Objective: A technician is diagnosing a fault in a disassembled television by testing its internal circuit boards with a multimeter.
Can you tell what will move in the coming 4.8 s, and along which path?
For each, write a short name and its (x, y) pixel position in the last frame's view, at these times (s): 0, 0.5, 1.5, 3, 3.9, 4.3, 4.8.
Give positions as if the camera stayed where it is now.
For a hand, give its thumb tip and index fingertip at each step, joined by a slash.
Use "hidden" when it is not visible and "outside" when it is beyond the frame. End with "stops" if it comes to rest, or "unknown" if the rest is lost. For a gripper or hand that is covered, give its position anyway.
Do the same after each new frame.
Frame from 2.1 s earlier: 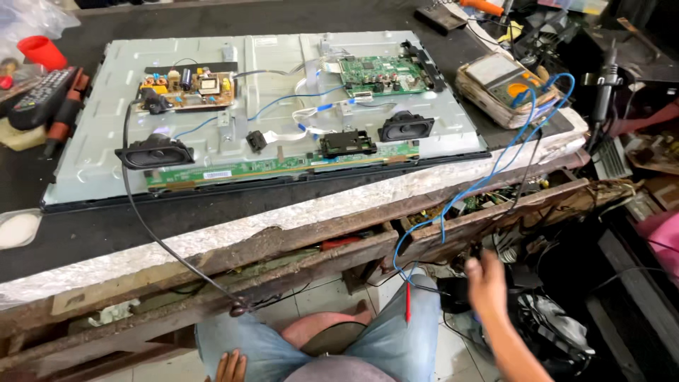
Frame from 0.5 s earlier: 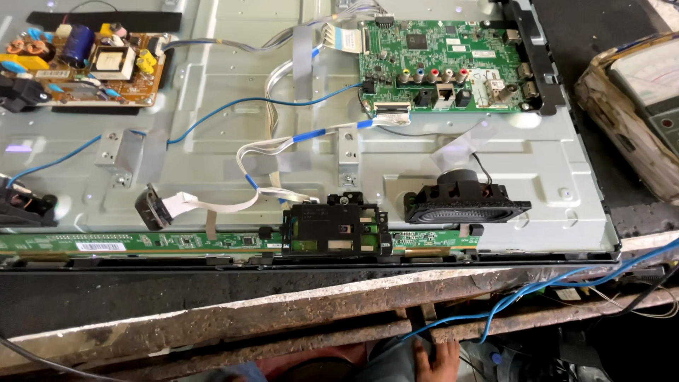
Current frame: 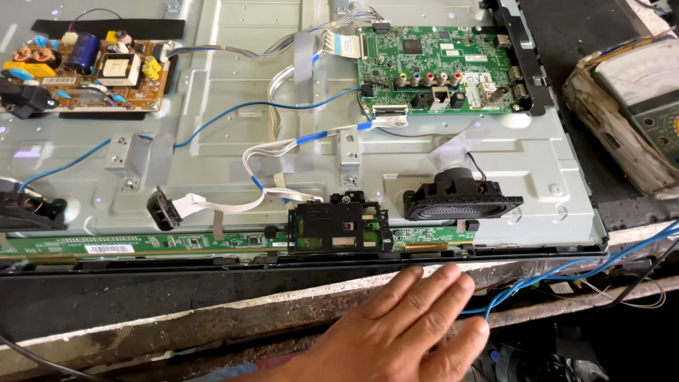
black plastic TV control module: (338, 228) (338, 228) (338, 228) (327, 216) stops
left hand: (468, 367)/(479, 323) (447, 334)/(466, 283) (388, 327)/(402, 278) (298, 253)/(285, 238) stops

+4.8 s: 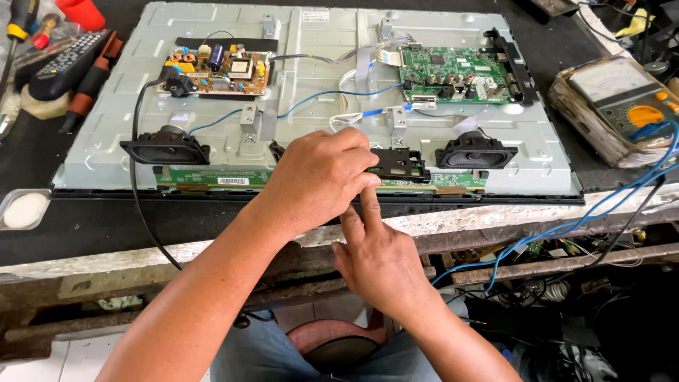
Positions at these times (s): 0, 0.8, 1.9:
right hand: (336, 246)/(344, 198) (318, 255)/(333, 195) (315, 257)/(333, 203)

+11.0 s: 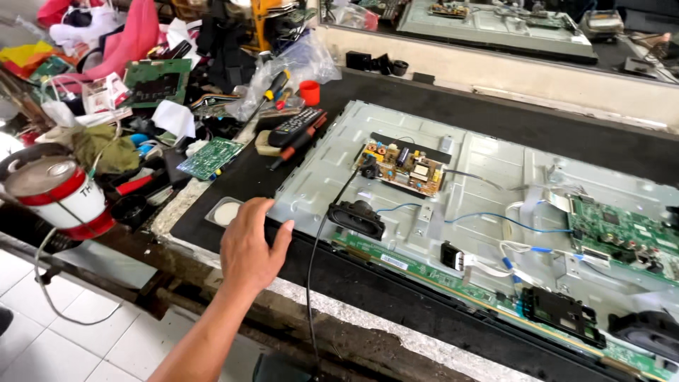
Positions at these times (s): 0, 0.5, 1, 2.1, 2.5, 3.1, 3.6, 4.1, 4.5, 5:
disassembled television panel: (499, 218) (499, 218) (499, 218) (466, 219) (473, 208) (491, 186) (491, 194) stops
left hand: (290, 225)/(271, 204) (300, 254)/(265, 203) (354, 359)/(353, 316) (383, 365)/(381, 295) (396, 338)/(390, 275) (420, 309)/(403, 255) (411, 312)/(396, 259) (408, 304)/(398, 255) stops

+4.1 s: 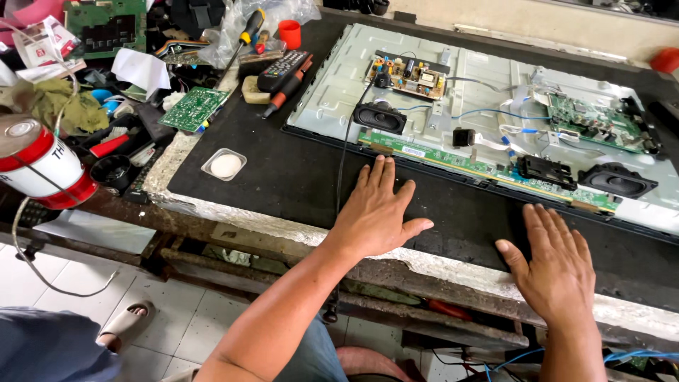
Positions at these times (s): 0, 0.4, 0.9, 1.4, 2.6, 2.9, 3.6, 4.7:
left hand: (428, 221)/(412, 182) (431, 221)/(409, 182) (429, 218)/(411, 183) (429, 219)/(411, 184) (428, 221)/(414, 187) (437, 221)/(423, 188) (429, 216)/(417, 194) (557, 338)/(557, 327)
right hand: (502, 243)/(527, 208) (501, 243)/(518, 213) (502, 243)/(519, 214) (503, 245)/(520, 214) outside outside outside outside

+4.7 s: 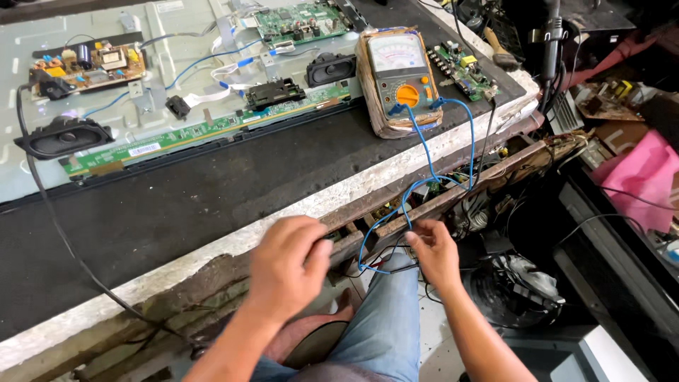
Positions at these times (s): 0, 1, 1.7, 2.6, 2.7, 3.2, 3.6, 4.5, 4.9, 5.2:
red test probe with blue lead: (363, 266) hidden hidden hidden hidden (249, 362) (206, 293) (217, 294) (247, 345) (285, 154)
black test probe with blue lead: (403, 268) hidden hidden hidden (287, 335) (244, 359) (225, 258) (262, 230) (149, 226) (82, 134)
left hand: (325, 239)/(322, 230) (432, 230)/(455, 233) (395, 263)/(386, 245) (319, 319)/(322, 317) (295, 332)/(300, 327) (249, 345)/(248, 350) (211, 274)/(211, 283) (235, 241)/(246, 227) (123, 217)/(135, 216) (82, 125)/(75, 147)
right hand: (409, 236)/(415, 231) (433, 252)/(429, 225) (382, 243)/(395, 243) (453, 185)/(457, 190) (463, 179)/(468, 189) (473, 180)/(467, 198) (445, 245)/(430, 236) (301, 275)/(259, 264) (278, 322)/(301, 304) (299, 143)/(283, 141)

